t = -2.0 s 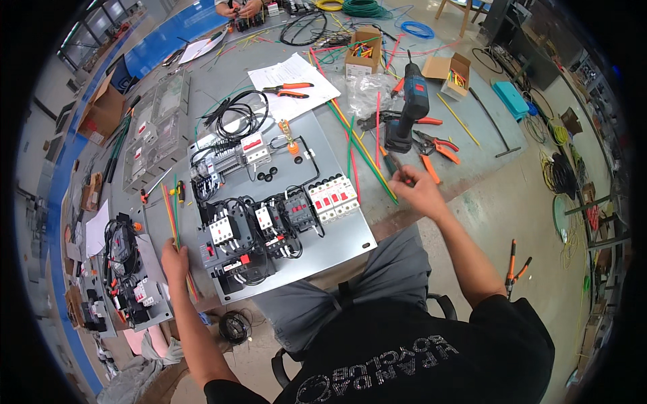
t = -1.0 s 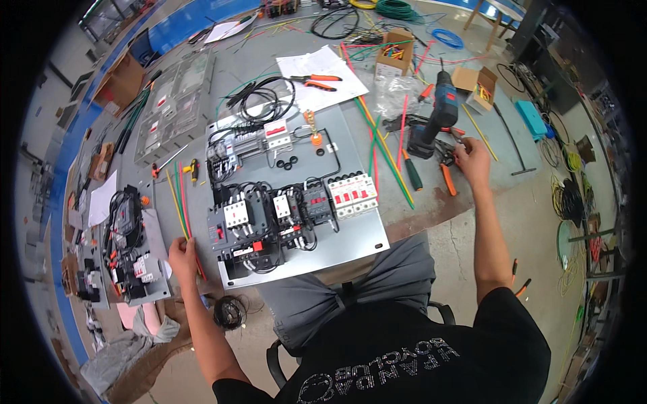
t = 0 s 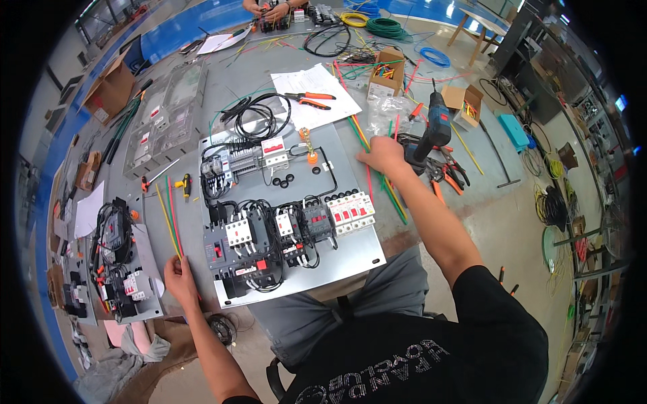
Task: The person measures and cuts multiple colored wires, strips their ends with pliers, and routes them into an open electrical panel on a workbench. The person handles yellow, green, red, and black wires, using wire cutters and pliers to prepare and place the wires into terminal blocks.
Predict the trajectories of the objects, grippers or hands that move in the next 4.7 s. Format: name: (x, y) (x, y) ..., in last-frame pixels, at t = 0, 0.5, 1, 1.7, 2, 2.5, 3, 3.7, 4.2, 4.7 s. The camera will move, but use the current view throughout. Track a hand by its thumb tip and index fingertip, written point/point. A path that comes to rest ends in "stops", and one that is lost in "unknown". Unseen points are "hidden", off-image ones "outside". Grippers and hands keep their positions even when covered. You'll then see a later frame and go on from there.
long yellow wire sleeve: (366, 143) (368, 149) (365, 152) (379, 141) (382, 145) (341, 106) (125, 301) (121, 337) (112, 344) (134, 341)
long green wire sleeve: (365, 147) (366, 153) (370, 156) (381, 145) (383, 146) (348, 114) (164, 247) (181, 247) (196, 235) (211, 229)
long red wire sleeve: (359, 131) (375, 147) (381, 156) (361, 149) stops
left hand: (184, 259)/(178, 258) (184, 256)/(180, 256) (183, 256)/(179, 256) (180, 255)/(178, 256) (180, 256)/(179, 256) (180, 257)/(179, 257) (107, 232)/(105, 201) (115, 245)/(107, 209) (119, 249)/(110, 206) (124, 255)/(126, 225)
right hand: (364, 155)/(376, 150) (371, 143)/(377, 146) (373, 135)/(371, 138) (372, 134)/(365, 134) (373, 149)/(373, 154) (367, 156)/(362, 154) (342, 200)/(338, 192) (349, 195)/(339, 186) (349, 192)/(346, 182) (350, 186)/(348, 178)

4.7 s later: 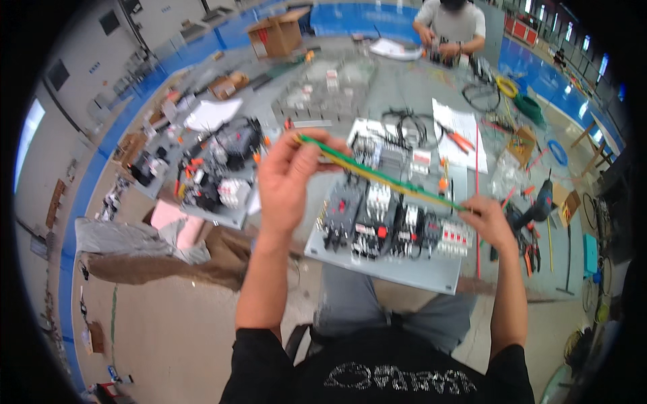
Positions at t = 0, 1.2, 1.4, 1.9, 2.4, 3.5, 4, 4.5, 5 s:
long yellow wire sleeve: (379, 182) (373, 179) (370, 179) (371, 191) (370, 190) (376, 186) (389, 183) (398, 174) (403, 169)
long green wire sleeve: (382, 178) (409, 151) (442, 133) (414, 125) stops
left hand: (310, 148)/(320, 131) (288, 183)/(300, 182) (269, 203)/(281, 199) (290, 231)/(299, 227) (319, 240)/(323, 242) (323, 241)/(324, 246) (314, 249)/(316, 252) (310, 251)/(311, 254) (307, 251)/(307, 256)
right hand: (464, 216)/(465, 209) (473, 179)/(469, 172) (474, 166)/(473, 161) (403, 168)/(398, 160) (392, 169)/(397, 170) (394, 174)/(398, 172) (401, 174)/(400, 173) (411, 162)/(412, 161) (419, 156)/(419, 155)

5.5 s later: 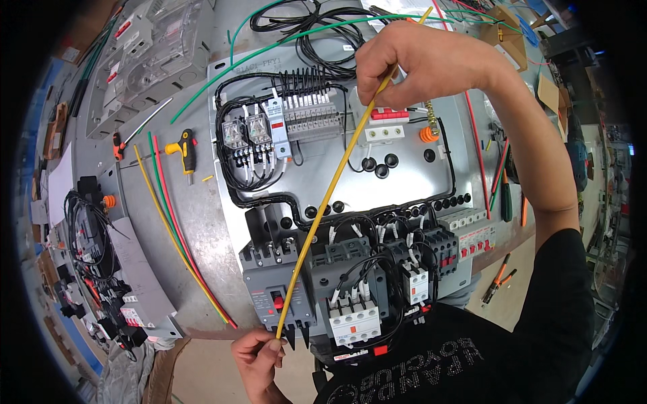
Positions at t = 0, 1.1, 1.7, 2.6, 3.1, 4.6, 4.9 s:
long yellow wire sleeve: (353, 142) (360, 137) (366, 145) (486, 342) (477, 332) (484, 261) (393, 192)
left hand: (273, 341)/(277, 343) (266, 330)/(272, 332) (255, 328)/(262, 330) (468, 341)/(458, 328) (471, 325)/(465, 315) (292, 372)/(280, 370) (245, 360)/(235, 353)
right hand: (388, 103)/(379, 99) (403, 99)/(378, 86) (427, 112)/(397, 99) (506, 322)/(543, 363) (490, 314)/(528, 330) (513, 244)/(537, 232) (547, 222)/(566, 203)

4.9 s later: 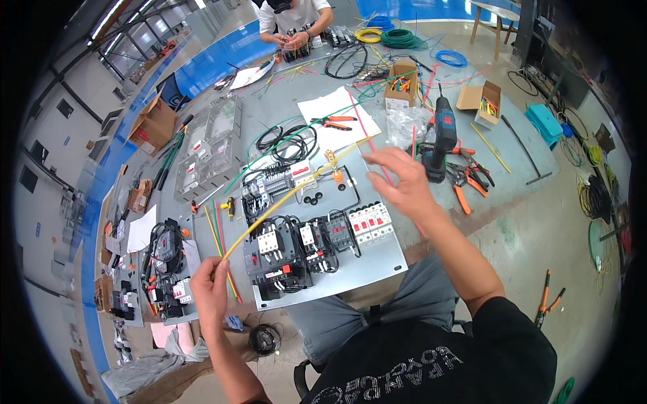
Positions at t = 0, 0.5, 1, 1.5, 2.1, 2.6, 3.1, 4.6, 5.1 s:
long yellow wire sleeve: (288, 195) (264, 133) (278, 133) (283, 132) (249, 113) (376, 206) (395, 202) (391, 170) (398, 181)
long green wire sleeve: (308, 124) (308, 124) (319, 122) (315, 125) (268, 111) (381, 204) (398, 206) (401, 170) (400, 174)
long red wire sleeve: (376, 157) (379, 164) (379, 161) (374, 158) (378, 162) (377, 193) (387, 177) (387, 161) (391, 168)
left hand: (224, 262)/(223, 266) (217, 186)/(215, 195) (246, 182)/(237, 179) (243, 173)/(235, 172) (239, 158)/(240, 165) (400, 238)/(403, 237) (425, 252)/(424, 245) (421, 217)/(430, 234) (435, 245)/(432, 249)
right hand: (373, 175)/(368, 155) (398, 203)/(401, 190) (399, 201)/(397, 189) (394, 198)/(392, 188) (391, 171)/(384, 168) (375, 216)/(380, 209) (394, 208)/(391, 187) (412, 204)/(409, 201) (412, 201)/(408, 197)

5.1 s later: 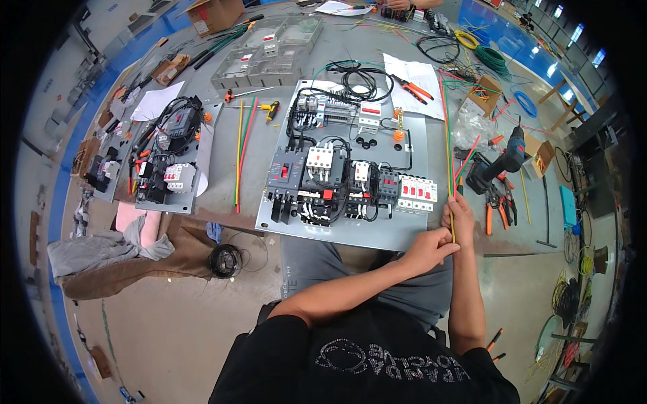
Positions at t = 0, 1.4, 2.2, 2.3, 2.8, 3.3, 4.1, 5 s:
long yellow wire sleeve: (450, 172) (454, 147) stops
long green wire sleeve: (452, 167) (439, 140) (440, 145) stops
long red wire sleeve: (450, 157) (443, 141) (445, 136) (446, 143) stops
left hand: (457, 245)/(451, 247) (395, 268)/(397, 257) (396, 261)/(396, 246) (397, 263)/(398, 247) (394, 317)/(409, 304) (398, 314)/(409, 303) (413, 326)/(417, 318) (396, 257)/(399, 240)
right hand: (451, 196)/(448, 191) (431, 209)/(446, 187) (433, 208)/(445, 192) (435, 211)/(445, 196) (387, 305)/(380, 278) (362, 309)/(351, 289) (378, 300)/(364, 291) (432, 219)/(438, 202)

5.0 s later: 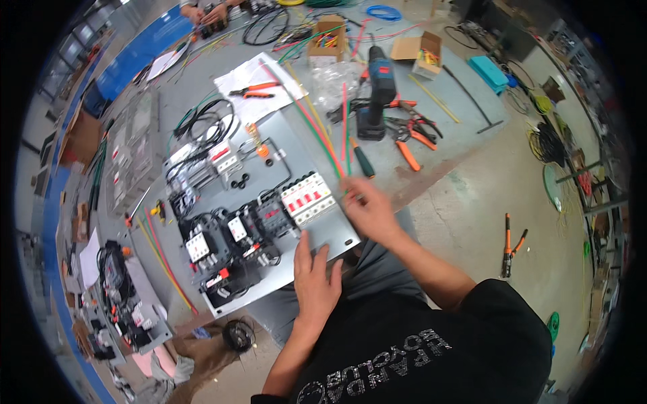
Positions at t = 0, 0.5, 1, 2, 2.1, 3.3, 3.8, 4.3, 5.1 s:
long green wire sleeve: (311, 123) (311, 123) (308, 121) (304, 111) (306, 110) (309, 136) stops
long red wire sleeve: (315, 123) (315, 123) (315, 123) (307, 108) (309, 108) (308, 123) (314, 137) stops
right hand: (344, 205)/(338, 185) (343, 215)/(335, 194) (348, 209)/(340, 191) (356, 180)/(353, 167) (359, 177)/(357, 164) (350, 182)/(346, 168) (419, 92)/(416, 90) (374, 47)/(371, 38) (371, 31)/(366, 29)

